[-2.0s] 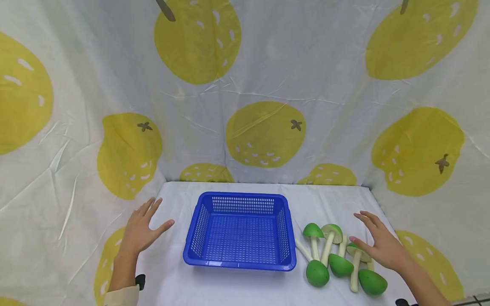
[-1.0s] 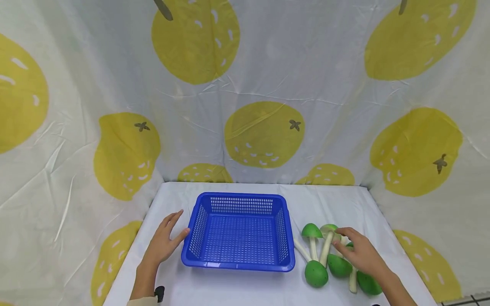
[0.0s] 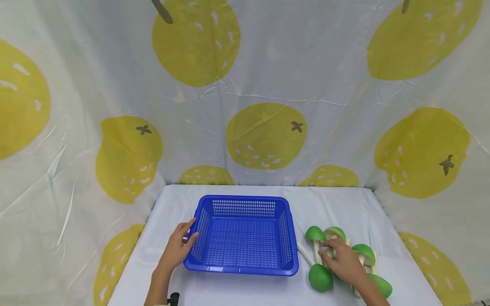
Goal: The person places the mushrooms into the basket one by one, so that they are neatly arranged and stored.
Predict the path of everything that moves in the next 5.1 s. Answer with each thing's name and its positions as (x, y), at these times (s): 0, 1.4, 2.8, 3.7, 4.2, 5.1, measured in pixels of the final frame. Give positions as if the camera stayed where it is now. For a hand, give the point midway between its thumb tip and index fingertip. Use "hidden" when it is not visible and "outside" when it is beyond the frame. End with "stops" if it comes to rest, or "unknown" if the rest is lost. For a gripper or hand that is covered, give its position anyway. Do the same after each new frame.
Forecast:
green-capped toy mushroom: (315, 241) (316, 241) (318, 228) (318, 221) (311, 217) (288, 208)
right hand: (326, 249) (322, 252) (324, 236) (323, 228) (316, 223) (292, 213)

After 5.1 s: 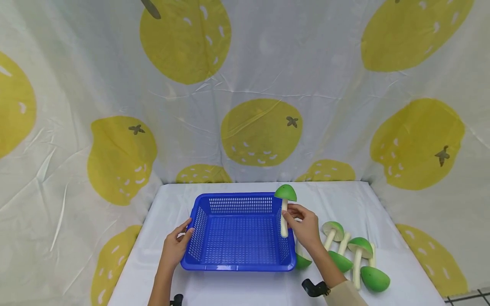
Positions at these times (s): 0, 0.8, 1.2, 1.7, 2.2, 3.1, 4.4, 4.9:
green-capped toy mushroom: (285, 205) (267, 204) (254, 206) (237, 210) (231, 212) (220, 217) (224, 228) (223, 228)
right hand: (289, 210) (271, 209) (257, 211) (242, 216) (235, 217) (224, 222) (229, 234) (230, 235)

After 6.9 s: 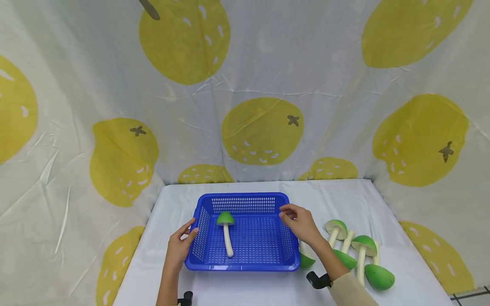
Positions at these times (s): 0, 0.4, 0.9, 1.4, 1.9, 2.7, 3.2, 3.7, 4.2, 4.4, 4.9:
green-capped toy mushroom: (333, 236) (333, 236) (333, 236) (333, 236) (333, 236) (333, 236) (333, 236) (327, 235) (327, 233) (326, 231) (323, 224)
right hand: (285, 214) (300, 212) (314, 212) (320, 218) (326, 223) (335, 230) (339, 236) (339, 238) (339, 236) (338, 234) (335, 228)

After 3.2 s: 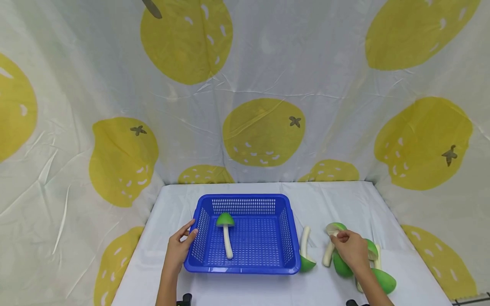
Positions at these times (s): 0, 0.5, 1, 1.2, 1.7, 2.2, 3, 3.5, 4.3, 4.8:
green-capped toy mushroom: (333, 240) (333, 239) (333, 237) (331, 235) (328, 228) (327, 225) (315, 219) (300, 216) (280, 216) (265, 218)
right hand: (340, 239) (340, 241) (340, 239) (339, 237) (336, 231) (333, 225) (318, 216) (304, 214) (284, 213) (271, 215)

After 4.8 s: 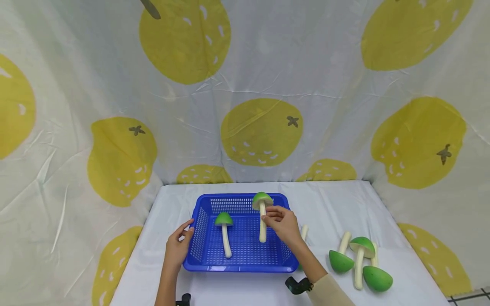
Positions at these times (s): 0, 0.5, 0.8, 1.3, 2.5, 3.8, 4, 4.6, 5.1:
green-capped toy mushroom: (263, 212) (254, 215) (251, 216) (249, 217) (245, 227) stops
right hand: (269, 214) (260, 218) (257, 218) (254, 219) (251, 229) (252, 230) (254, 229) (261, 229) (264, 227)

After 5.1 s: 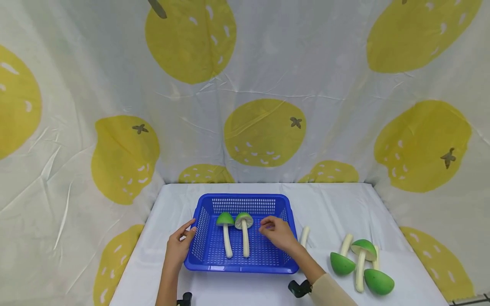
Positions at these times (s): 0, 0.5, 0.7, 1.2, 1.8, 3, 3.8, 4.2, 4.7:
right hand: (265, 228) (273, 222) (277, 221) (288, 218) (305, 212) (354, 222) (373, 240) (378, 251) (374, 258)

